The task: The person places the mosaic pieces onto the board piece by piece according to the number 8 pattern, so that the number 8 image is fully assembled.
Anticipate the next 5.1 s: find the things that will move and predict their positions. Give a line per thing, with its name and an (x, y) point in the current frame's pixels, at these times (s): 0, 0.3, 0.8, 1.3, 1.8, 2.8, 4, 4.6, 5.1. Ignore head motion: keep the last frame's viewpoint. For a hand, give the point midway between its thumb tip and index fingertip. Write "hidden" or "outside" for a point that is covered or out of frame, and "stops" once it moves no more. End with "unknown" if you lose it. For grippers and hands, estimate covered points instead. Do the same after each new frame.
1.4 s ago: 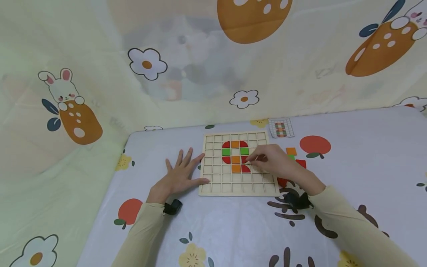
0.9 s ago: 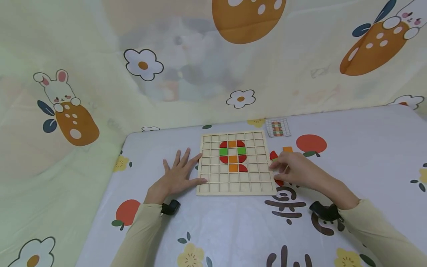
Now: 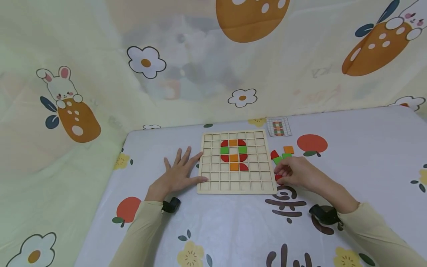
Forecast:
red quarter-circle tile: (278, 177) (279, 178) (279, 177) (252, 168) (223, 166) stops
right hand: (281, 179) (281, 179) (281, 178) (255, 168) (230, 163) (229, 168) (288, 155) stops

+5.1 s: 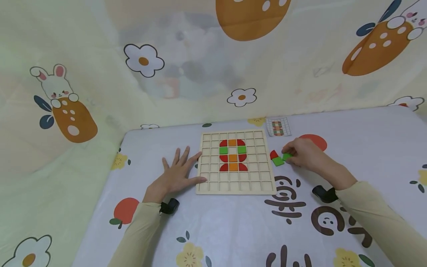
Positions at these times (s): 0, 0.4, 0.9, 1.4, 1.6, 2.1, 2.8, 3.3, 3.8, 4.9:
green square tile: (286, 156) (287, 157) (286, 155) (247, 169) (243, 173) stops
right hand: (289, 157) (290, 157) (288, 155) (252, 168) (248, 172) (246, 174) (249, 174) (278, 163) (279, 162) (282, 163)

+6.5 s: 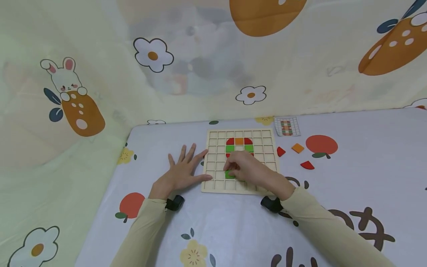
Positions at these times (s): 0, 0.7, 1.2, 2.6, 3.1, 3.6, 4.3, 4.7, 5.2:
red quarter-circle tile: (307, 165) (307, 165) (307, 165) (307, 163) (305, 163) (303, 166) (239, 175) (231, 184) (231, 184)
right hand: (233, 173) (233, 173) (233, 175) (307, 164) (309, 164) (303, 167) (242, 178) (234, 180) (233, 182)

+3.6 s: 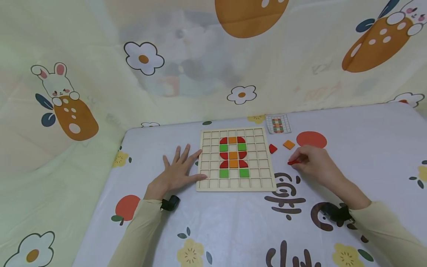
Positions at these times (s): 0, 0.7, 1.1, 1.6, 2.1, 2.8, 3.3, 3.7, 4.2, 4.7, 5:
red quarter-circle tile: (294, 162) (232, 173) (225, 182) stops
right hand: (294, 163) (235, 176) (227, 178) (227, 180) (226, 181) (238, 171) (285, 143) (289, 144) stops

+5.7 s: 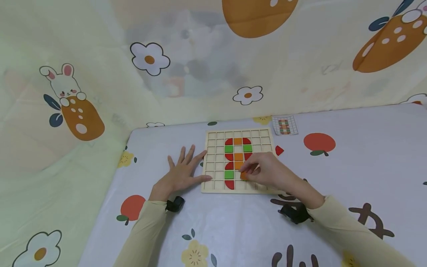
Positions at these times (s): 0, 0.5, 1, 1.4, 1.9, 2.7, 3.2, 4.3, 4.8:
orange square tile: (244, 176) (239, 185) stops
red quarter-circle tile: (279, 150) (279, 150) (279, 150) (279, 150) (279, 150) (279, 150) (283, 152) (259, 171) (249, 183)
right hand: (250, 173) (243, 181) (243, 182) (244, 182) (247, 179) (280, 151) (285, 154) (263, 169) (254, 181)

